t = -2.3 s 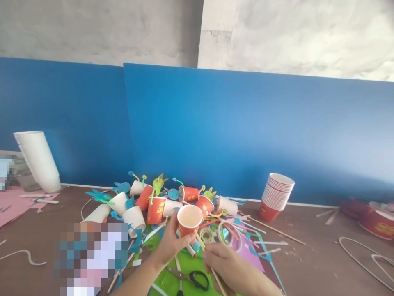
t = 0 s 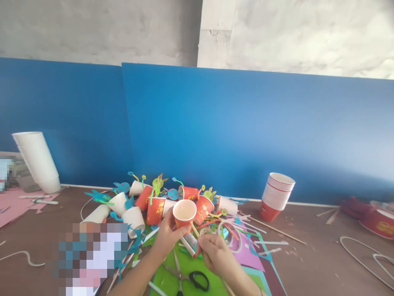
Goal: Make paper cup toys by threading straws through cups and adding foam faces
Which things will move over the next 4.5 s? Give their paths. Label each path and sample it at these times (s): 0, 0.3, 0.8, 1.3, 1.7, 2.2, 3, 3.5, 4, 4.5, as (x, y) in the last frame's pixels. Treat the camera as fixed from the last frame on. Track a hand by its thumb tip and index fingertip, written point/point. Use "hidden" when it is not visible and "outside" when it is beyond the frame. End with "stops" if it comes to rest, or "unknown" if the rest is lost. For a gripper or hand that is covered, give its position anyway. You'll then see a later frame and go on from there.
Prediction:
red paper cup: (184, 216) (184, 217) (177, 211) (177, 215) (179, 219) (191, 229) (191, 231) (192, 231) (194, 234) (194, 234)
wooden stick: (214, 261) (219, 257) (224, 253) (231, 253) (231, 253) hidden hidden hidden hidden hidden
black-handled scissors: (186, 278) (186, 278) (186, 278) (181, 279) (196, 284) (201, 233) (200, 234) (201, 234) (202, 236) (202, 237)
left hand: (190, 225)/(184, 208) (190, 226)/(183, 208) (182, 217)/(173, 202) (180, 218)/(176, 203) (183, 221)/(180, 209) (197, 244)/(191, 219) (197, 245)/(191, 220) (197, 245)/(192, 221) stops
right hand: (195, 236)/(198, 256) (199, 232)/(199, 250) (219, 251)/(226, 267) (184, 278)/(176, 271) (216, 288)/(189, 274) (214, 237)/(201, 226) (213, 239)/(200, 226) (216, 246)/(199, 226) (220, 245)/(200, 225) (220, 242)/(200, 225)

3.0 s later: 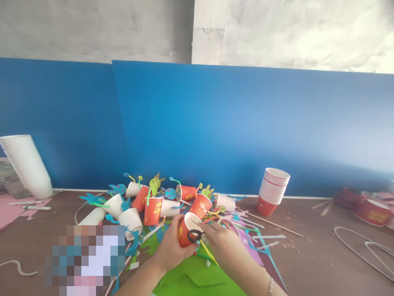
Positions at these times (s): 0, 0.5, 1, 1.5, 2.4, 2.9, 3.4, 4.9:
black-handled scissors: (198, 232) (199, 232) (200, 234) (200, 235) (199, 235) (199, 236) (206, 226) (203, 227)
right hand: (212, 237)/(198, 225) (215, 243)/(197, 224) (219, 243)/(199, 224) (218, 240)/(198, 223) (216, 241)/(199, 227) (217, 242)/(199, 224) (212, 234)/(206, 249) (210, 235)/(201, 239)

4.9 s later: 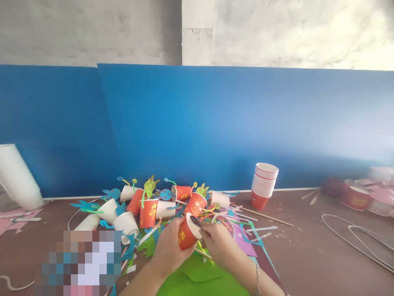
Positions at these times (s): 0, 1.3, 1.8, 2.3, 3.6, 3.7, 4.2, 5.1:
red paper cup: (189, 232) (187, 234) (178, 221) (168, 214) (174, 217) (178, 220) stops
wooden stick: hidden hidden (227, 268) hidden (208, 258) (208, 260) (206, 261) (212, 259)
black-handled scissors: (198, 224) (206, 246) (207, 240) (186, 290) (185, 284) stops
left hand: (191, 242)/(187, 221) (193, 249)/(187, 217) (183, 227)/(174, 210) (178, 218)/(164, 208) (180, 225)/(172, 207) (182, 228)/(175, 209) stops
right hand: (206, 232)/(197, 237) (213, 234)/(195, 227) (220, 242)/(196, 236) (199, 290)/(187, 294) (202, 249)/(209, 261) (200, 247)/(205, 260) (195, 249)/(193, 257) (193, 238)/(193, 251)

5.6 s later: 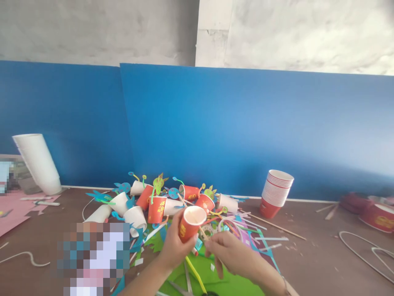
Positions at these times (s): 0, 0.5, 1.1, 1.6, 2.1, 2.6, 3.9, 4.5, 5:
red paper cup: (191, 224) (200, 229) (191, 224) (190, 226) (196, 236) (195, 236) (198, 241) (189, 225) (183, 219)
wooden stick: (206, 238) (199, 214) (216, 205) (230, 205) (210, 213) (210, 212) (210, 215) (212, 210) (218, 243)
left hand: (195, 232)/(188, 208) (205, 247)/(198, 213) (199, 231)/(193, 215) (197, 236)/(189, 216) (197, 244)/(192, 220) (195, 244)/(192, 221) (198, 251)/(194, 224) (193, 234)/(185, 213) (191, 226)/(178, 210)
right hand: (208, 246)/(211, 263) (214, 218)/(216, 243) (210, 202)/(211, 212) (223, 196)/(224, 208) (204, 230)/(205, 226) (204, 223)/(206, 226) (206, 230)/(208, 231) (211, 210)/(212, 224) (204, 227)/(207, 235)

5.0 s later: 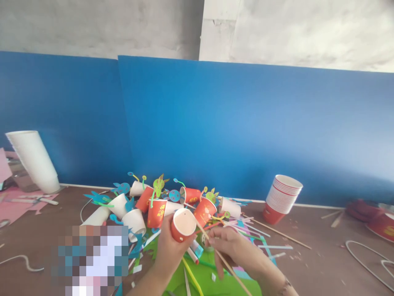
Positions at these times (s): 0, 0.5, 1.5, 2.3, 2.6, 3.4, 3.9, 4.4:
red paper cup: (183, 225) (191, 232) (206, 257) (196, 246) (181, 236) (191, 240) (196, 245) (190, 229)
wooden stick: (222, 257) (219, 263) (211, 259) (237, 218) (254, 218) (211, 230) (225, 242) (212, 238)
left hand: (192, 233)/(178, 215) (192, 240)/(186, 218) (211, 279)/(205, 237) (193, 246)/(205, 242) (175, 219)/(192, 228) (184, 222)/(200, 229) (201, 240)/(205, 237) (199, 238)/(205, 242)
right hand: (206, 238)/(209, 245) (201, 242)/(204, 250) (208, 219)/(214, 236) (253, 200)/(255, 212) (269, 195)/(264, 200) (206, 230)/(204, 237) (210, 242)/(202, 241) (201, 236)/(200, 244)

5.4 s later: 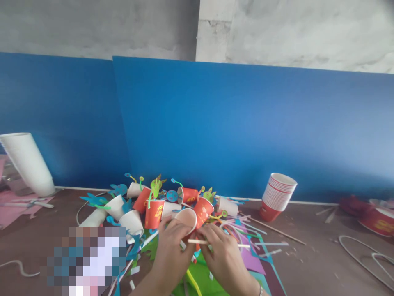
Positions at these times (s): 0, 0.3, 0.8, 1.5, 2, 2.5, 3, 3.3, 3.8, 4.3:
red paper cup: (187, 227) (186, 227) (187, 222) (193, 232) (192, 226) (186, 224) (176, 216) (181, 217) (182, 215) (192, 226)
wooden stick: (219, 243) (218, 243) (214, 255) (212, 232) (214, 229) (237, 252) (215, 239) (213, 251) (215, 250) (211, 251)
left hand: (192, 238)/(196, 239) (195, 236)/(203, 237) (189, 230)/(195, 238) (192, 224)/(194, 222) (189, 222)/(190, 219) (187, 225)/(189, 222) (181, 223)/(188, 220) (185, 226)/(193, 224) (187, 224)/(166, 197) (190, 233)/(187, 207)
right hand: (202, 237)/(196, 240) (202, 235)/(198, 238) (200, 235)/(204, 241) (196, 241)/(195, 227) (203, 224)/(202, 225) (207, 232)/(204, 240) (212, 239)/(212, 245) (210, 247)/(211, 259) (211, 244)/(216, 260) (208, 246)/(214, 266)

